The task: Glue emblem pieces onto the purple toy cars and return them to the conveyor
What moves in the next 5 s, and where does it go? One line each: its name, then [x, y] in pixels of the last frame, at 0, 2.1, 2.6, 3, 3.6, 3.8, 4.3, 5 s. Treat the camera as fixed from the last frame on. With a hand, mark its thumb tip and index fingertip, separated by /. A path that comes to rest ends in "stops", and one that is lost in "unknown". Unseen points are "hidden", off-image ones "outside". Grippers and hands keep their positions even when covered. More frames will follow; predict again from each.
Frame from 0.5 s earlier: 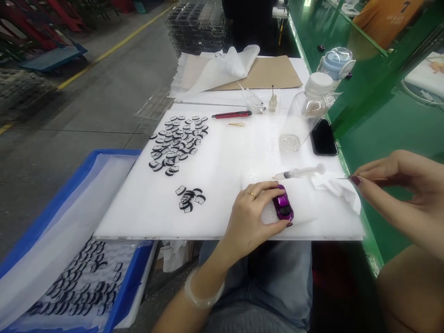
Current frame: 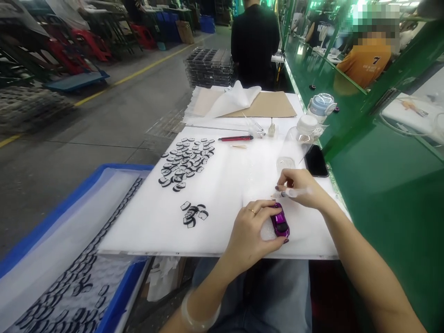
white wiping tissue: hidden [333, 192] [334, 234] [278, 227] [282, 239] [305, 211] [271, 228] [323, 252]
small black-edged emblem piece: hidden [225, 215] [263, 225] [271, 237] [274, 235] [278, 227] [266, 235] [283, 229]
left hand: [281, 236]/[282, 213] [230, 215]/[234, 208] [261, 222]/[269, 216] [270, 234]/[277, 228] [273, 231]/[279, 227] [280, 235]/[277, 224] [263, 232]/[266, 224] [279, 232]/[280, 222]
right hand: [284, 187]/[284, 187] [343, 171]/[343, 182] [328, 200]/[334, 201] [290, 232]/[280, 228] [296, 258]/[281, 252] [310, 218]/[302, 220] [286, 237]/[270, 230] [299, 224]/[298, 232]

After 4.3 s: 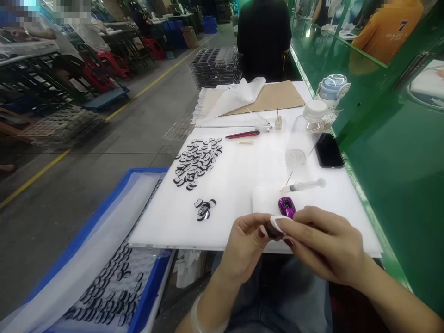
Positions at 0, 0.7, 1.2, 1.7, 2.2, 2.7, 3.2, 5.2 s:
purple toy car: [287, 208] [287, 208] [291, 215] [289, 215] [289, 215] [288, 215] [283, 212] [439, 271]
white wiping tissue: [279, 223] [342, 249] [340, 249] [337, 248] [335, 241] [329, 241] [296, 215] [312, 192]
small black-edged emblem piece: [273, 230] [293, 224] [294, 223] [293, 220] [292, 221] [291, 220] hidden hidden
left hand: [269, 227]/[273, 219] [289, 227]/[289, 217] [298, 226]/[297, 215] [287, 219]/[292, 208] [289, 226]/[294, 206] [290, 227]/[293, 206] [293, 226]/[288, 209] unknown
right hand: [294, 233]/[276, 225] [311, 218]/[310, 227] [306, 216]/[304, 222] [303, 217]/[305, 226] [295, 214]/[312, 227] [291, 213]/[307, 227] [289, 217]/[293, 217] [398, 176]/[404, 175]

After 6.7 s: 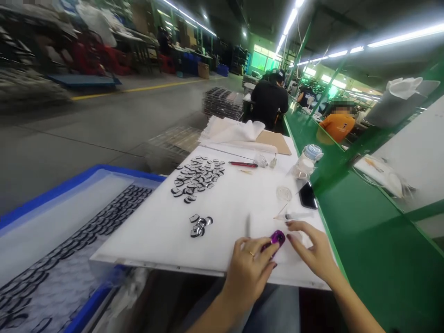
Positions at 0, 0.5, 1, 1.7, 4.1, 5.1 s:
purple toy car: [275, 242] [286, 249] [294, 245] [292, 243] [286, 248] [283, 249]
clear glue syringe: [297, 216] [298, 213] [337, 225] [321, 226] [325, 229] [292, 221]
left hand: [270, 259]/[282, 246] [277, 274]/[288, 252] [282, 258]/[288, 244] [281, 257]/[288, 241] [284, 266]/[286, 244] [282, 267]/[285, 235]
right hand: [291, 235]/[288, 230] [293, 216]/[284, 222] [367, 223]/[328, 238] [345, 214]/[322, 241] [334, 227]/[303, 232] [300, 242]/[304, 255]

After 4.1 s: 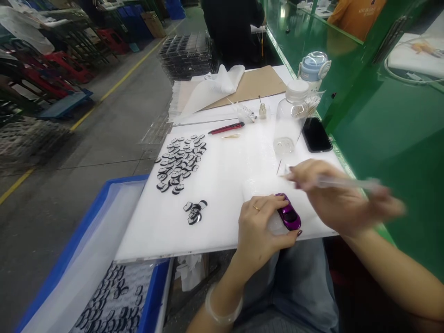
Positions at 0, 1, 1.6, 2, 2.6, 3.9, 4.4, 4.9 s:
purple toy car: [288, 213] [286, 214] [286, 211] [282, 205] stops
clear glue syringe: [336, 183] [288, 180] stops
white wiping tissue: [296, 173] [296, 173] [300, 170] [303, 178] [340, 177] [340, 140] [298, 121] [287, 156]
clear plastic bottle with white cap: [291, 118] [291, 118] [291, 118] [291, 118] [291, 118] [334, 106] [317, 87] [292, 124]
small black-edged emblem piece: hidden hidden hidden hidden [213, 204] [202, 206] [217, 211] [248, 222]
left hand: [293, 227]/[289, 206] [291, 229]/[285, 198] [290, 227]/[286, 211] [252, 223]/[251, 212] [207, 202]/[215, 194] [210, 203]/[208, 201] unknown
right hand: [350, 182]/[300, 196] [307, 201]/[316, 213] [305, 163]/[299, 167] [301, 167]/[314, 179] [367, 129]/[376, 148] [363, 113]/[356, 113] [298, 104]/[302, 92] unknown

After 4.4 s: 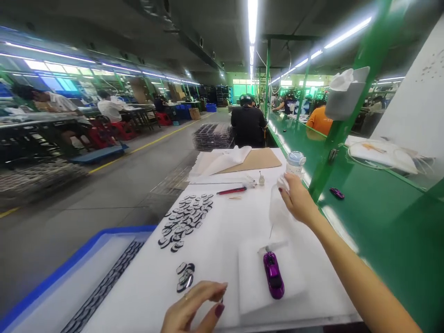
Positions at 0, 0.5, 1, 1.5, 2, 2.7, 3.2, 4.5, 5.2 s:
white wiping tissue: [281, 199] [274, 228] [261, 284] [252, 292] [325, 305] [316, 303] [314, 296] [281, 266] [283, 266]
clear plastic bottle with white cap: [293, 178] [278, 199] stops
small black-edged emblem piece: [211, 274] [241, 282] [253, 291] [248, 298] [272, 280] stops

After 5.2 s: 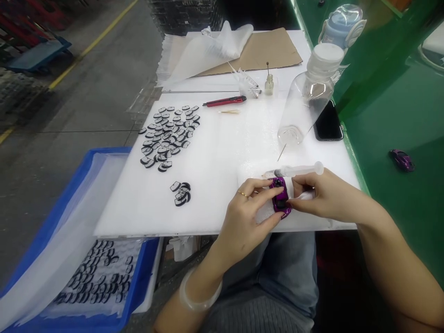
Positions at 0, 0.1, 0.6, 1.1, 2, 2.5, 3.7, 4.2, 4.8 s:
purple toy car: [280, 197] [281, 197] [281, 196] [280, 196] [280, 196] [279, 197] outside stops
purple toy car: [401, 160] [401, 160] [401, 160] [401, 160] [401, 160] [401, 160] [381, 186] [278, 216] [291, 212]
clear glue syringe: [296, 170] [296, 170] [296, 170] [296, 170] [296, 170] [296, 170] [296, 170] [288, 171] [308, 158]
white wiping tissue: [297, 192] [298, 193] [300, 189] [301, 189] [310, 196] [320, 161] [320, 161] hidden hidden
left hand: [282, 210]/[285, 189] [282, 210]/[285, 189] [282, 210]/[285, 189] [281, 209]/[284, 189] [280, 211]/[281, 197] [276, 210]/[279, 203] [264, 210]/[271, 203] [280, 221]/[281, 210] [289, 218]/[296, 197]
right hand: [291, 202]/[306, 203] [291, 202]/[305, 203] [290, 196]/[308, 199] [288, 194]/[308, 198] [291, 193]/[307, 197] [311, 178]/[315, 173] [380, 195]/[373, 182] [284, 189]/[276, 168] [305, 160]/[294, 168]

